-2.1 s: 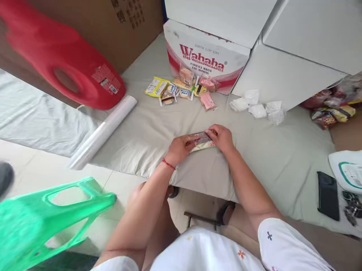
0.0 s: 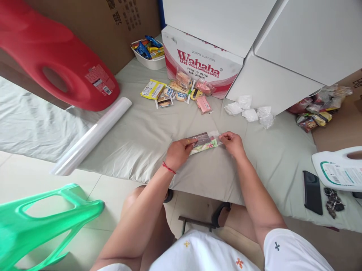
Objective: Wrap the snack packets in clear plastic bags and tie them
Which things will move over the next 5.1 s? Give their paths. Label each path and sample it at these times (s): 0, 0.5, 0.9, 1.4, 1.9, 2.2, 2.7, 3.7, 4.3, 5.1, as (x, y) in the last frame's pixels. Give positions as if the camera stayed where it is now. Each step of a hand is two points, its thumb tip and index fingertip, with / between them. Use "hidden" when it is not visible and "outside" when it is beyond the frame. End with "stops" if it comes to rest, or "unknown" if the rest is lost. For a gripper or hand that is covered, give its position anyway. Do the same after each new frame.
brown and red snack packets in clear wrap: (204, 142) (204, 142) (204, 142) (200, 143) (201, 142) (201, 141) (201, 142) (194, 144) (197, 136) (194, 145)
left hand: (192, 144)/(197, 141) (193, 145)/(198, 141) (193, 144)/(198, 141) (193, 145)/(198, 141) (192, 145)/(198, 141) (192, 145)/(198, 141) (193, 144)/(199, 141) (190, 140)/(192, 135) (184, 123)/(195, 128) (194, 129)/(199, 130)
right hand: (220, 136)/(220, 139) (216, 134)/(219, 137) (212, 136)/(218, 136) (211, 139)/(206, 139) (194, 152)/(199, 137) (197, 159)/(194, 145) (212, 134)/(211, 134) (194, 152)/(187, 140) (199, 134)/(197, 135) (199, 150)/(195, 151)

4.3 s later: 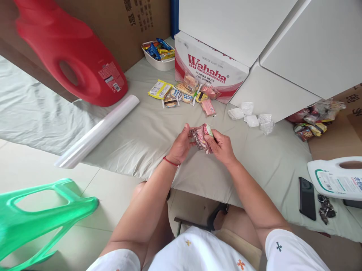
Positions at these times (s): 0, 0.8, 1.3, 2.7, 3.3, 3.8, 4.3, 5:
brown and red snack packets in clear wrap: (202, 138) (199, 146) (208, 148) (301, 135) (299, 129) hidden hidden hidden
left hand: (191, 124)/(200, 130) (200, 131)/(204, 132) (210, 134)/(214, 137) (215, 149)/(215, 152) (213, 153)/(215, 152) (216, 156)/(216, 156) (216, 158)/(214, 161) (211, 156)/(216, 160)
right hand: (205, 135)/(202, 136) (204, 151)/(199, 152) (218, 156)/(212, 149) (306, 137)/(303, 140) (303, 130)/(301, 132) unknown

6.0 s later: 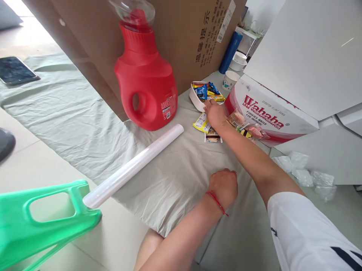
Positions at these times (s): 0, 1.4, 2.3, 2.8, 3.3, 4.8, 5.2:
white plastic bowl: (206, 97) (232, 148) (166, 123) (188, 132) (246, 165) outside outside
clear plastic sheet: (299, 160) (299, 160) hidden hidden hidden (318, 168) (289, 200)
bunch of assorted colourful snack packets: (208, 92) (290, 174) (258, 166) (257, 163) stops
left hand: (232, 183)/(233, 182) (227, 151)/(216, 133) (169, 141)/(161, 121) (171, 140)/(159, 127) (256, 167)/(242, 154) (272, 209)/(267, 202) (294, 203)/(284, 212)
right hand: (205, 106)/(204, 106) (258, 198)/(249, 191) (217, 155)/(216, 142) (218, 132)/(217, 128) (305, 234)/(271, 211) (327, 167)/(325, 171) (305, 214)/(296, 215)

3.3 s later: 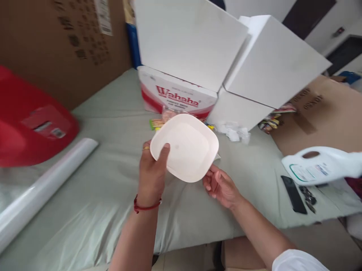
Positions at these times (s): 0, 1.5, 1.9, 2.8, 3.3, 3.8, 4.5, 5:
white plastic bowl: (184, 148) (266, 135) stops
clear plastic sheet: hidden (234, 126) (221, 156) (215, 163) (214, 171) (216, 170) (220, 169) (218, 167)
left hand: (169, 144)/(162, 139) (212, 170)/(211, 166) (217, 156)/(218, 166) (210, 162)/(204, 168) (212, 168)/(207, 168) unknown
right hand: (214, 172)/(200, 171) (237, 123)/(238, 126) (228, 160)/(227, 164) (231, 161)/(230, 165) (229, 165)/(227, 170) (223, 178)/(222, 166) (226, 171)/(223, 174) (236, 162)/(230, 166)

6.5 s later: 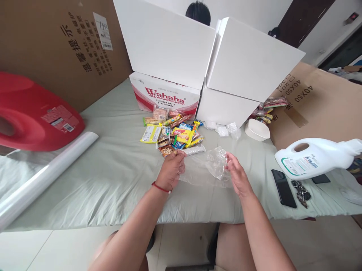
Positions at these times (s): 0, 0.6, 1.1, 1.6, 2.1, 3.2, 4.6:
clear plastic sheet: (207, 167) (210, 178) (203, 171) (203, 180) (208, 183) (204, 175) (199, 188)
left hand: (190, 152)/(184, 156) (191, 159)/(185, 163) (188, 161)/(181, 165) (178, 163)/(177, 165) (181, 166)/(183, 168) (201, 205)/(209, 194) (184, 184)/(185, 166)
right hand: (229, 162)/(225, 154) (249, 161)/(246, 159) (220, 181)/(223, 173) (230, 191)/(232, 194) (236, 160)/(234, 159) (191, 146)/(190, 147) (208, 157)/(210, 160)

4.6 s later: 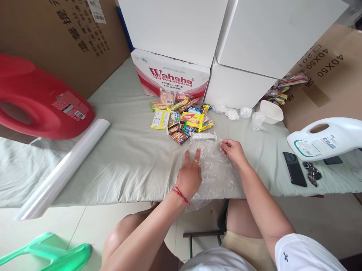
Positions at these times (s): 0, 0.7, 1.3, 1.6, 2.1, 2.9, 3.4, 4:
clear plastic sheet: (213, 170) (216, 167) (213, 169) (210, 170) (209, 170) (208, 173) (205, 174) (201, 171)
white and yellow snack bars: (204, 135) (204, 135) (204, 135) (201, 136) (206, 131) (207, 157) (204, 159) (207, 159)
left hand: (198, 166)/(198, 150) (190, 155)/(192, 146) (194, 165)/(189, 153) (192, 185)/(191, 155) (189, 189)/(191, 155) (189, 187)/(191, 151) (192, 179)/(189, 151) (187, 150)/(180, 129)
right hand: (221, 141)/(222, 145) (234, 146)/(231, 141) (206, 223)/(197, 206) (209, 143)/(207, 141) (210, 133)/(204, 125) (213, 165)/(211, 154) (206, 164)/(204, 151) (205, 143)/(202, 143)

